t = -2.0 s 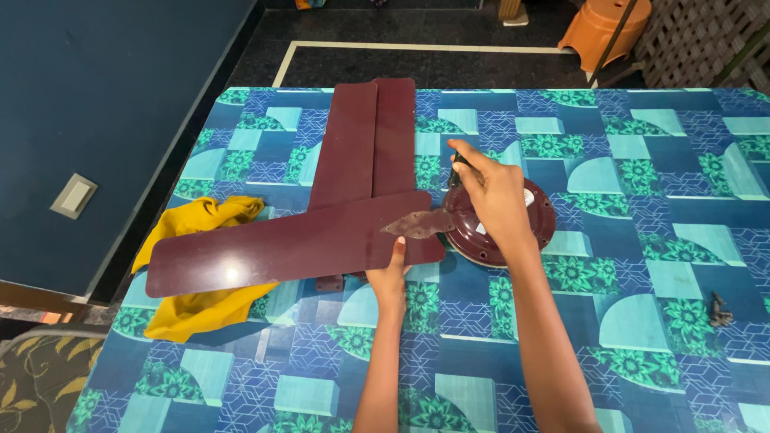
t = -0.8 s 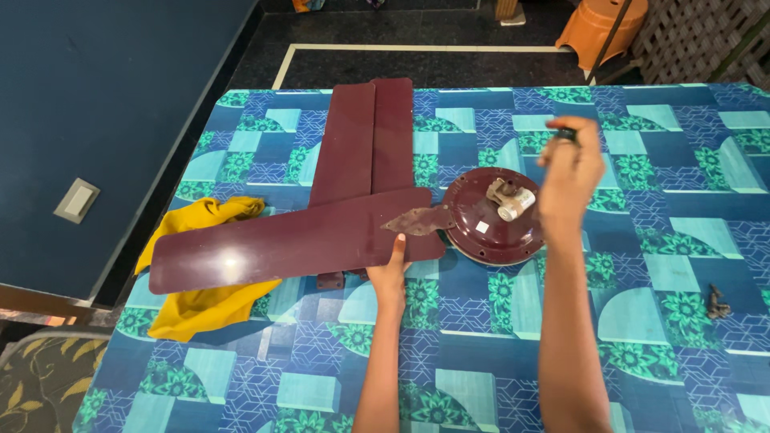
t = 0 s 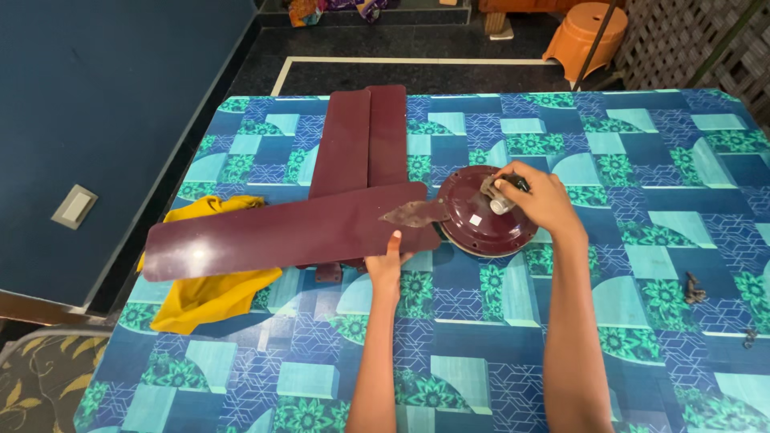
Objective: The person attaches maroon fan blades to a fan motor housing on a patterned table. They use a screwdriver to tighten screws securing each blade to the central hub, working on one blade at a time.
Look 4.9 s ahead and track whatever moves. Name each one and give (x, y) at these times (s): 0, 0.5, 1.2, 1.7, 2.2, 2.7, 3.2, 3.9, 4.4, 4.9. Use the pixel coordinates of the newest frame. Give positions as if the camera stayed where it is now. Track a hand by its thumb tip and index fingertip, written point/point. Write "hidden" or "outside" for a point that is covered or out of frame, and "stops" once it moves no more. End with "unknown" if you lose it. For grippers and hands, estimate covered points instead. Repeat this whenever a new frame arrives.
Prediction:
maroon fan blade: (291, 233) (319, 187) (323, 187) (327, 193) stops
maroon fan blade: (342, 168) (342, 168) (342, 168) (342, 168) (344, 161) (345, 164) (353, 280) (365, 284) (410, 313) (417, 299)
dark-handled screwdriver: (515, 182) (505, 184) (501, 186) (502, 187) (511, 191) (521, 185) (452, 219) (453, 274) (540, 293) (601, 283)
left hand: (397, 233)/(388, 225) (381, 239)/(381, 211) (401, 235)/(389, 210) (400, 235)/(381, 220) (366, 240)/(310, 228) (366, 260)/(307, 242) (441, 365)/(394, 319) (369, 297)/(336, 274) (391, 315)/(404, 299) (410, 286)/(405, 264)
right hand: (499, 183)/(500, 179) (489, 182)/(503, 182) (487, 179)/(500, 180) (486, 179)/(502, 182) (489, 178)/(497, 183) (501, 173)/(510, 174) (433, 227)/(443, 215) (434, 287)/(447, 288) (501, 298)/(501, 300) (547, 251)/(543, 229)

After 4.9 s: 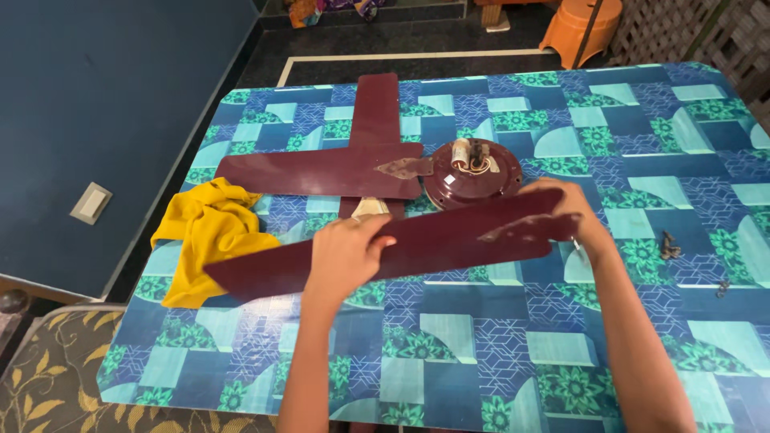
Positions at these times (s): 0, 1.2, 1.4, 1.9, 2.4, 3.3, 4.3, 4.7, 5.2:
maroon fan blade: (397, 245) (335, 270) (324, 272) (331, 276) (325, 279) (330, 272) (302, 258) (303, 250) (304, 250)
dark-handled screwdriver: (575, 243) (506, 219) (507, 221) (507, 221) (500, 222) (495, 222) hidden hidden hidden
left hand: (393, 240)/(388, 220) (337, 230)/(335, 229) (326, 230)/(325, 229) (337, 239)/(333, 236) (449, 253)/(455, 251) (415, 236)/(410, 230) (406, 233)/(403, 231) stops
right hand: (526, 217)/(522, 197) (498, 216)/(497, 212) (496, 218)/(495, 214) (496, 217)/(495, 213) (491, 220)/(494, 217) (486, 220)/(490, 218) (468, 221)/(477, 223) stops

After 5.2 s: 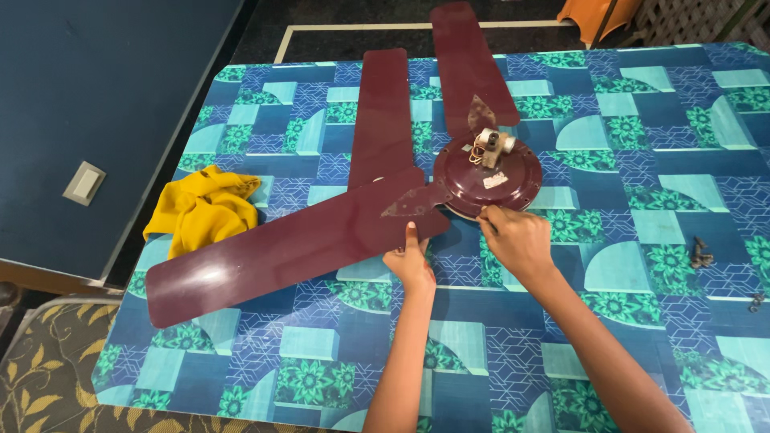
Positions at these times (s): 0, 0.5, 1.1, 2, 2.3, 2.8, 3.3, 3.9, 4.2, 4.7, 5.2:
left hand: (411, 225)/(408, 222) (408, 223)/(407, 220) (411, 225)/(407, 221) (410, 224)/(408, 222) (410, 223)/(409, 222) (411, 224)/(408, 221) (407, 222)/(415, 234) (406, 224)/(415, 239) (407, 222)/(412, 246) (406, 223)/(414, 240) (406, 224)/(411, 231)
right hand: (480, 217)/(489, 219) (480, 218)/(489, 220) (480, 219)/(490, 219) (449, 262)/(450, 247) (445, 276)/(455, 248) (445, 278)/(452, 246) (686, 242)/(687, 213) (700, 243)/(698, 226) (705, 246)/(705, 234) (703, 249)/(703, 230) (769, 263)/outside

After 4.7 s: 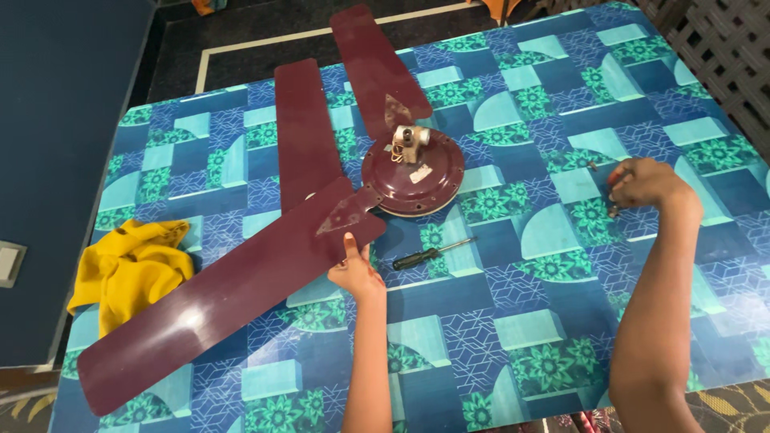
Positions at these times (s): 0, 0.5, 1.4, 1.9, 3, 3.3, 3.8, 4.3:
left hand: (347, 235)/(358, 250) (346, 236)/(353, 242) (344, 236)/(349, 237) (347, 238)/(345, 236) (349, 235)/(351, 237) stops
right hand: (619, 201)/(616, 184) (675, 202)/(699, 206) (663, 232)/(693, 223) (659, 232)/(693, 217) (399, 184)/(403, 179) (372, 184)/(377, 182) (367, 182)/(369, 183) (370, 182)/(371, 186)

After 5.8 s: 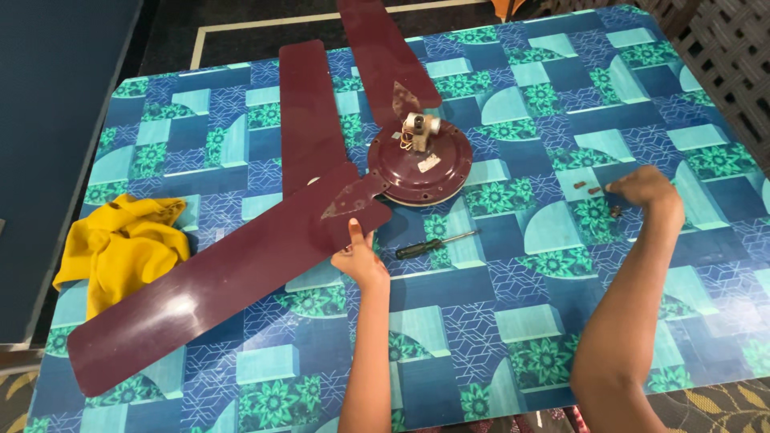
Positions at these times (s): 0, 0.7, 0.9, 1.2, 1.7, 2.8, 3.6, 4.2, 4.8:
dark-handled screwdriver: (432, 244) (432, 244) (432, 244) (432, 244) (432, 244) (432, 244) (432, 244) (432, 244) (407, 243)
small metal screw: hidden (611, 164) (549, 155) (400, 168) (363, 168) (360, 176) (364, 175) (370, 176) (370, 176)
left hand: (351, 220)/(362, 241) (354, 222)/(359, 224) (354, 220)/(362, 226) (354, 223)/(357, 227) stops
right hand: (606, 187)/(622, 188) (616, 171)/(614, 165) (558, 153)/(549, 141) (410, 174)/(407, 162) (377, 171)/(367, 164) (367, 178)/(361, 169) (368, 176)/(366, 165) (407, 235)/(399, 222) (416, 253)/(414, 239)

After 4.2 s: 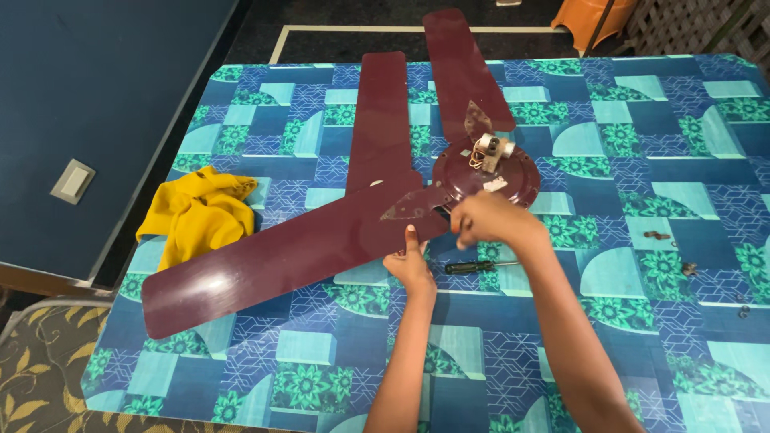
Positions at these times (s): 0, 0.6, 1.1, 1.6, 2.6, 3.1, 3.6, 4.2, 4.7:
dark-handled screwdriver: (482, 266) (459, 254) (474, 133) (465, 142) (460, 148) (459, 146) (444, 145) (440, 149) (446, 144)
right hand: (463, 245)/(456, 231) (469, 264)/(469, 250) (469, 130)/(476, 112) (462, 132)/(476, 119) (456, 135)/(475, 124) (445, 137)/(466, 128) (433, 140)/(433, 116) (434, 140)/(429, 112) (430, 136)/(447, 134)

